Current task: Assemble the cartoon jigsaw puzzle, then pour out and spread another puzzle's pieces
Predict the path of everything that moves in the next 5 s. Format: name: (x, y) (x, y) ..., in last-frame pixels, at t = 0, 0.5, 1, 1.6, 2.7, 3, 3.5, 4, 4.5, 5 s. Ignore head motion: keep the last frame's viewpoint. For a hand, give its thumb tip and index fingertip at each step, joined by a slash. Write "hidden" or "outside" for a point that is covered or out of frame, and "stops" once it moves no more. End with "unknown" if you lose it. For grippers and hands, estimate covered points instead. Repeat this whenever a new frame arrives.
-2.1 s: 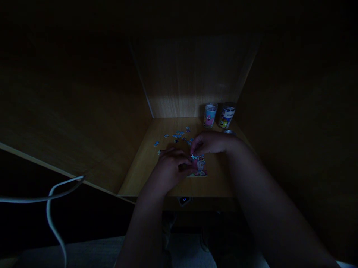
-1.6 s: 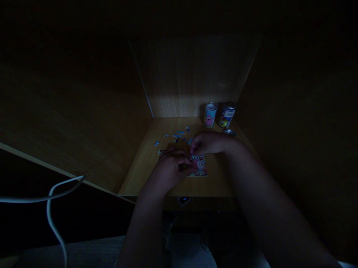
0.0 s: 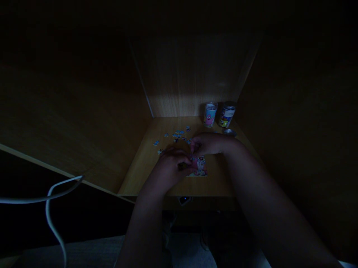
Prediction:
left hand: (196, 171)/(194, 168) (196, 171)/(194, 168) (170, 147)/(172, 149) (166, 147)/(168, 147) (167, 147)/(169, 148) (164, 146)/(166, 148) (152, 160)/(163, 153) (157, 155)/(165, 149) stops
right hand: (194, 159)/(192, 155) (196, 139)/(195, 141) (204, 132)/(204, 129) (200, 145)/(200, 144) (206, 131)/(201, 131) (209, 131)/(207, 125) (218, 127)/(216, 128) (232, 139)/(224, 131) (246, 153)/(241, 141) (233, 155)/(230, 141)

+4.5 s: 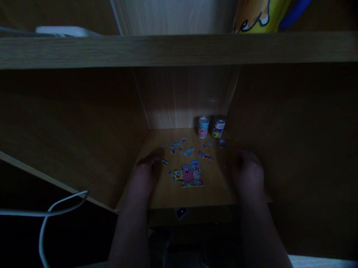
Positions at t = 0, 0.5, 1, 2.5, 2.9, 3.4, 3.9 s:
left hand: (155, 165)/(162, 160) (156, 166)/(163, 160) (143, 167)/(149, 157) (155, 163)/(160, 159) stops
right hand: (238, 162)/(233, 152) (227, 164)/(223, 151) (223, 165)/(218, 155) (200, 145)/(197, 148) (180, 142)/(178, 143) (175, 146)/(175, 144) (181, 142)/(179, 141)

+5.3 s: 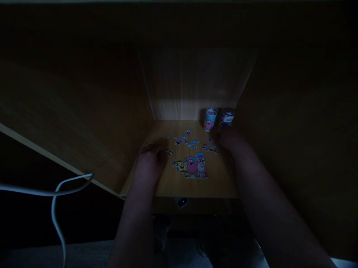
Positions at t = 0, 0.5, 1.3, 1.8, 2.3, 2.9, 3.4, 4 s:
left hand: (162, 153)/(166, 153) (168, 152)/(171, 152) (172, 153)/(174, 155) (172, 153)/(174, 156) (195, 169)/(197, 164) stops
right hand: (217, 137)/(215, 137) (195, 152)/(195, 152) (194, 154)/(194, 153) (193, 151)/(194, 151) (193, 152)/(194, 153) (193, 153)/(195, 155) (195, 155)/(195, 154) (193, 135)/(197, 147)

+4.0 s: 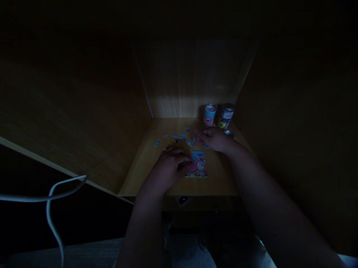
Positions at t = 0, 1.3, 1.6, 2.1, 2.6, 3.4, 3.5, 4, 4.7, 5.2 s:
light blue jigsaw piece: hidden hidden hidden hidden (214, 140) (195, 147) (194, 148) (191, 151) stops
left hand: (195, 168)/(195, 163) (158, 151)/(163, 148) (160, 151)/(164, 149) (160, 151)/(165, 149) (161, 150)/(165, 150) (179, 157)/(181, 157) (188, 163)/(190, 163) (193, 170)/(193, 166) stops
right hand: (192, 132)/(196, 144) (224, 106)/(215, 123) (215, 118)/(218, 126) (213, 141)/(212, 142) (213, 142)/(213, 144) (195, 148)/(196, 149) (195, 148)/(195, 149) (191, 148)/(191, 150) (192, 151)/(189, 152) (191, 151)/(189, 152)

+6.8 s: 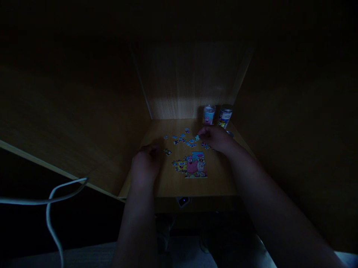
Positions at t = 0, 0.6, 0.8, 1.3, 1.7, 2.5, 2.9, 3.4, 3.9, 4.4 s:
light blue jigsaw piece: (197, 138) (204, 135) (205, 136) hidden hidden hidden hidden hidden hidden hidden
pale yellow-green jigsaw piece: hidden hidden hidden hidden hidden (164, 158) (163, 158) (163, 156) (171, 154) (179, 171)
left hand: (158, 151)/(160, 149) (165, 153)/(166, 151) (165, 153)/(166, 151) (165, 153)/(164, 152) (163, 153)/(162, 153) (163, 157)/(166, 159) (162, 159)/(167, 157) (164, 155)/(163, 150) (171, 156)/(170, 153) (177, 170)/(180, 172)
right hand: (201, 137)/(198, 137) (207, 135)/(204, 135) (208, 137)/(205, 136) (208, 135)/(207, 135) (208, 135)/(206, 134) stops

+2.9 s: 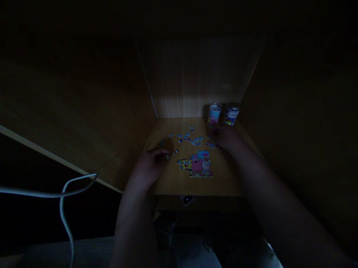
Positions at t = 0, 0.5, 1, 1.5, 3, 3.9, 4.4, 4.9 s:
light blue jigsaw piece: hidden hidden hidden hidden hidden (199, 140) (197, 154) (199, 144)
pale yellow-green jigsaw piece: (168, 156) (168, 154) (176, 152) (184, 169) (188, 173) stops
left hand: (167, 156)/(172, 155) (169, 153)/(169, 148) (176, 154)/(175, 151) (182, 169)/(186, 170) (181, 165)/(186, 168) (187, 175)/(193, 179) (187, 175)/(194, 179) (184, 172)/(191, 177)
right hand: (212, 135)/(211, 134) (211, 134)/(210, 133) (211, 134)/(210, 133) (211, 134)/(210, 133) (208, 135)/(209, 137) (200, 141)/(200, 142) (197, 158)/(199, 155) (197, 145)/(201, 148)

